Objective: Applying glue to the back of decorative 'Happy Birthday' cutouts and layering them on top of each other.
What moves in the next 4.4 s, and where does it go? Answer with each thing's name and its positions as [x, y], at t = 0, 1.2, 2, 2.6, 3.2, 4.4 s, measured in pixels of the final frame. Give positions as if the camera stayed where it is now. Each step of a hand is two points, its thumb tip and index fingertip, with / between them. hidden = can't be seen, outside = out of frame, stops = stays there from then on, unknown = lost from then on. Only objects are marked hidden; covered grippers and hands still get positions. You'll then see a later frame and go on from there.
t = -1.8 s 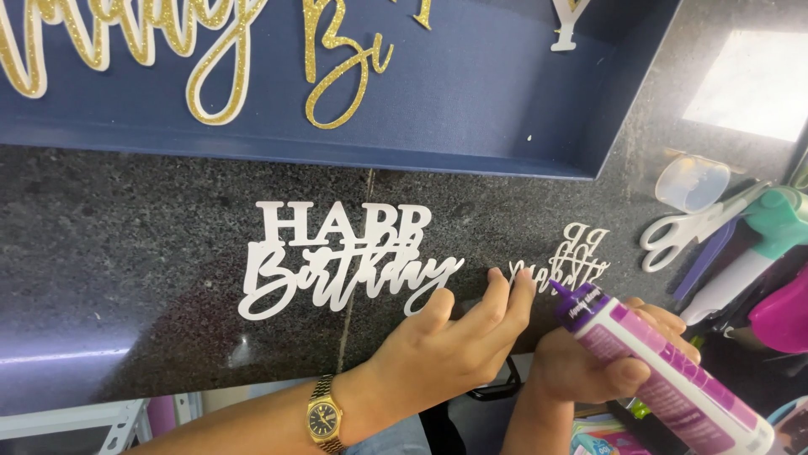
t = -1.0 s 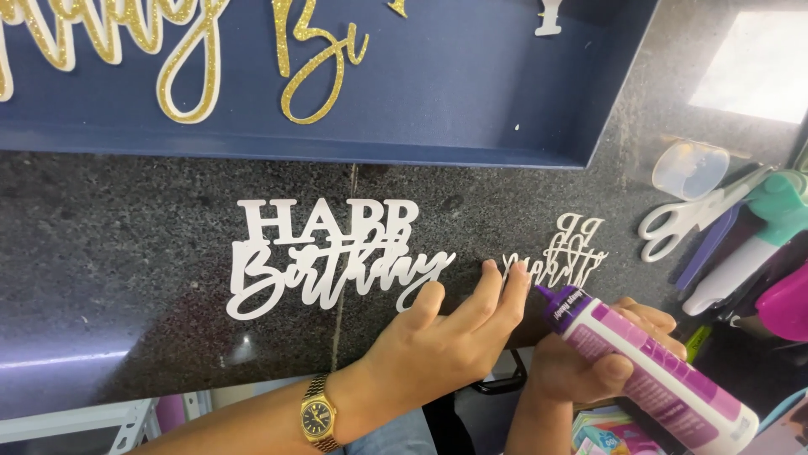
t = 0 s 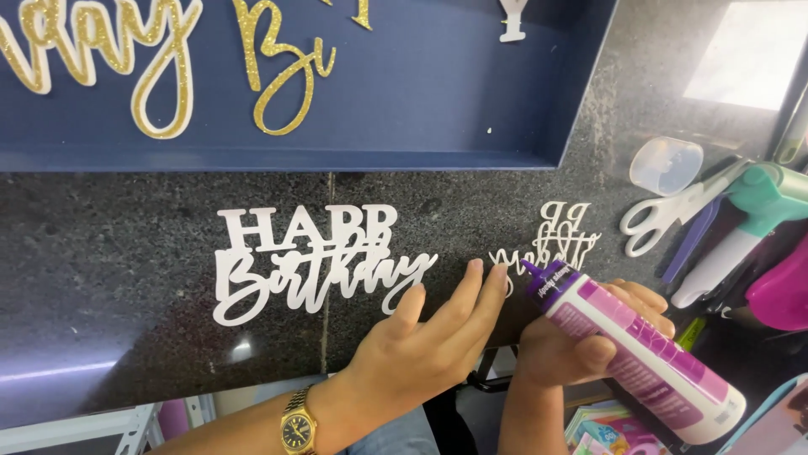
purple and white glue bottle: [638, 351] [635, 339] [647, 344] [646, 364] [656, 357] [640, 335]
left hand: [483, 323]/[500, 284] [456, 320]/[487, 284] [462, 319]/[490, 280] [475, 317]/[497, 286] [469, 314]/[493, 284] [442, 330]/[471, 297]
right hand: [611, 354]/[657, 293] [606, 341]/[651, 306] [621, 340]/[677, 311] [623, 357]/[680, 320] [634, 358]/[690, 317] [615, 341]/[672, 288]

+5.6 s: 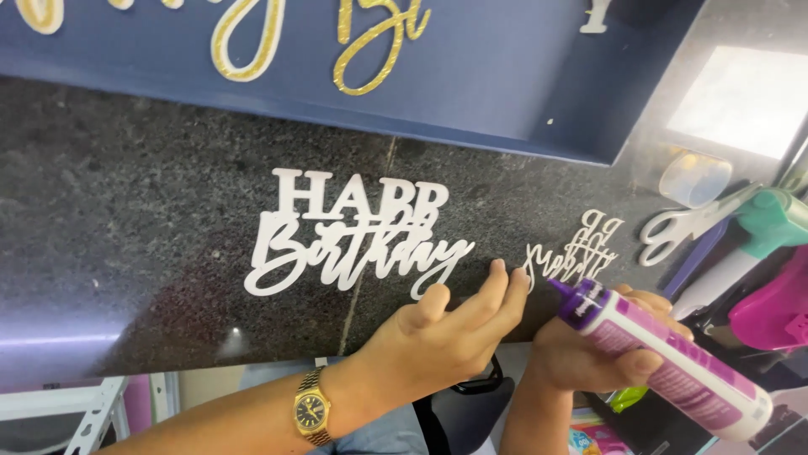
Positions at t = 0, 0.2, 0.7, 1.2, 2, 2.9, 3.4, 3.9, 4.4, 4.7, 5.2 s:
purple and white glue bottle: [665, 358] [651, 358] [646, 356] [648, 367] [634, 379] [659, 378] [649, 369] [642, 359] [639, 357] [648, 354] [701, 386]
left hand: [485, 321]/[507, 286] [488, 319]/[504, 291] [489, 319]/[497, 297] [492, 319]/[507, 286] [494, 316]/[514, 281] [498, 311]/[520, 282] [502, 323]/[520, 297] [493, 312]/[513, 291] [484, 318]/[511, 287] [485, 315]/[511, 289] [494, 308]/[511, 295]
right hand: [656, 355]/[654, 332] [627, 357]/[681, 326] [623, 363]/[677, 323] [623, 354]/[624, 342] [605, 367]/[628, 338] [637, 379]/[680, 344] [618, 371]/[669, 331] [618, 362]/[669, 314] [618, 331]/[602, 328] [628, 351]/[680, 318] [693, 379]/[729, 355]

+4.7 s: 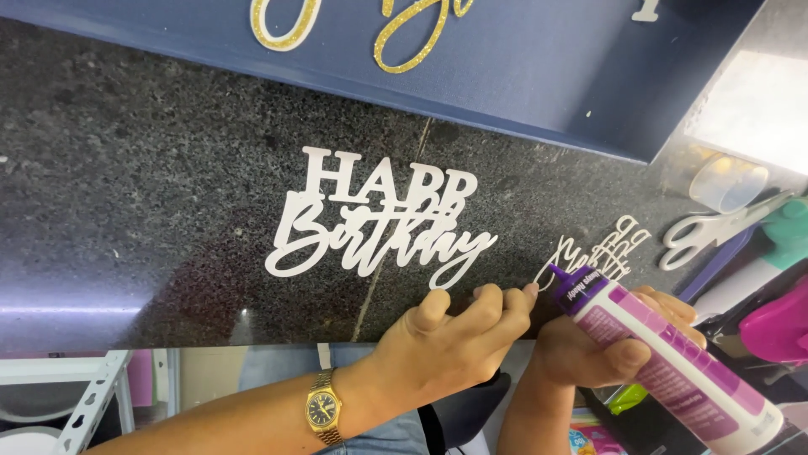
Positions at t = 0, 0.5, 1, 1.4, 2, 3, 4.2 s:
purple and white glue bottle: [669, 360] [724, 396] outside outside outside outside outside
gold 'PP rthday' cutout: [597, 255] [599, 262] [607, 270] [607, 270] [607, 270] [616, 281] hidden
left hand: [504, 312]/[532, 286] [514, 305]/[533, 293] [523, 330]/[516, 356] [537, 346]/[512, 347] [543, 347]/[544, 320] [557, 283]/[591, 265] unknown
right hand: [646, 356]/[701, 326] [714, 388]/[751, 366] outside outside [805, 201]/outside [770, 388]/outside unknown

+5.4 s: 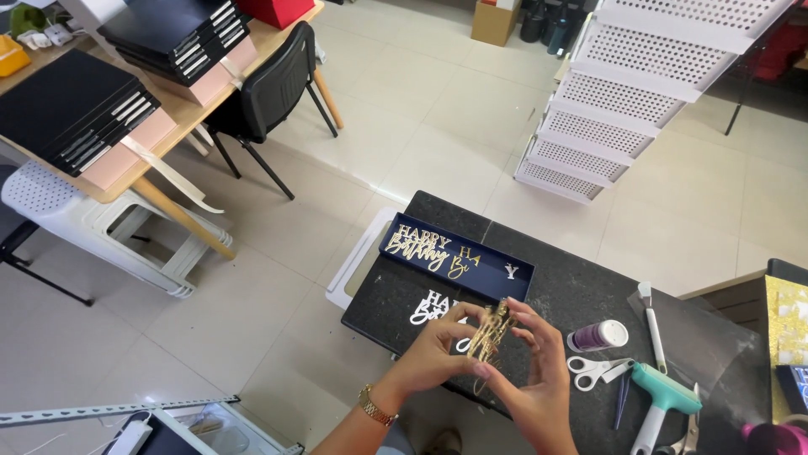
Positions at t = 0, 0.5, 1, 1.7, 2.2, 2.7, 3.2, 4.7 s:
gold 'PP rthday' cutout: [490, 335] [450, 331] [458, 340] [457, 344] [462, 357] [469, 365] [468, 342] [452, 308]
left hand: [491, 371]/[494, 352] [472, 360]/[469, 338] [483, 375]/[480, 347] [481, 375]/[477, 348] [482, 375]/[465, 346] [472, 372]/[473, 344] [395, 317]/[399, 310] [435, 304]/[446, 295]
right hand: [480, 364]/[516, 315] [474, 360]/[486, 335] [456, 373]/[487, 318] [453, 376]/[485, 323] [450, 380]/[478, 328] [452, 391]/[490, 340] [456, 358]/[486, 330] [446, 332]/[467, 312]

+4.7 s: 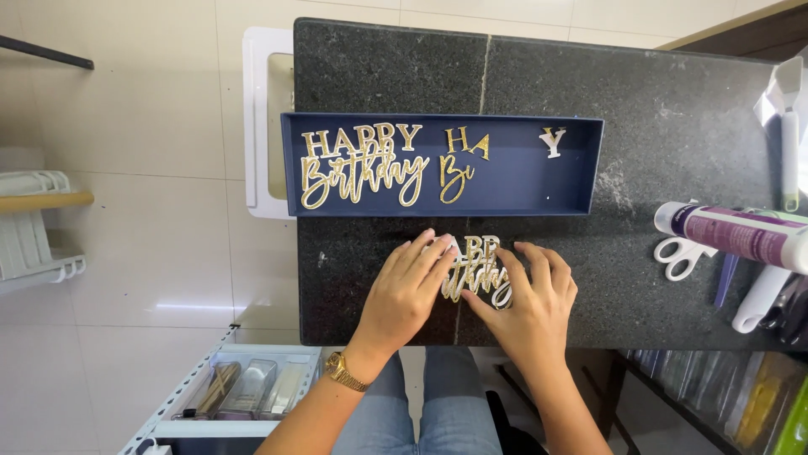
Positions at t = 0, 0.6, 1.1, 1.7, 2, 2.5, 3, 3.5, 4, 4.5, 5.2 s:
left hand: [443, 269]/[458, 248] [469, 278]/[470, 244] [470, 280]/[468, 243] [471, 279]/[468, 245] [470, 280]/[469, 243] [471, 282]/[472, 243] [472, 284]/[472, 244] [474, 286]/[474, 246] [474, 287]/[475, 246] [445, 291]/[449, 262] [440, 302]/[449, 277]
right hand: [471, 292]/[498, 254] [467, 287]/[503, 243] [466, 288]/[487, 251] [464, 291]/[484, 247] [486, 301]/[492, 277] [482, 302]/[482, 282] [509, 310]/[513, 284] [500, 313]/[507, 289] [497, 314]/[507, 287] [476, 318]/[479, 289] [462, 316]/[455, 294]

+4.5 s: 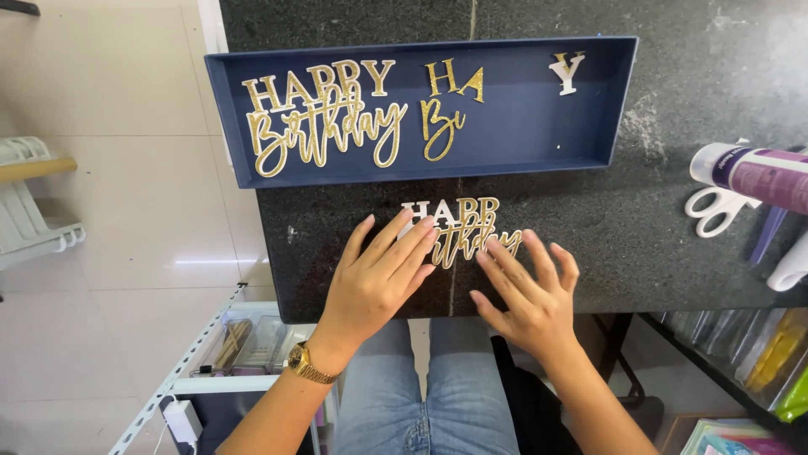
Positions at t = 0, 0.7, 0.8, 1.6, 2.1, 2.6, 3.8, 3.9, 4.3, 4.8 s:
gold 'PP rthday' cutout: [475, 233] [477, 233] [476, 234] [494, 372] outside outside outside outside outside outside
white 'HAPP Birthday' cutout: [449, 231] [449, 231] [449, 231] [462, 360] outside outside outside outside outside outside
left hand: [436, 263]/[438, 232] [431, 275]/[440, 247] [430, 265]/[431, 227] [437, 417]/[441, 379] outside outside outside outside outside outside
right hand: [473, 288]/[476, 257] [458, 287]/[449, 264] [462, 295]/[457, 270] [468, 395]/[468, 389] outside outside outside outside outside outside

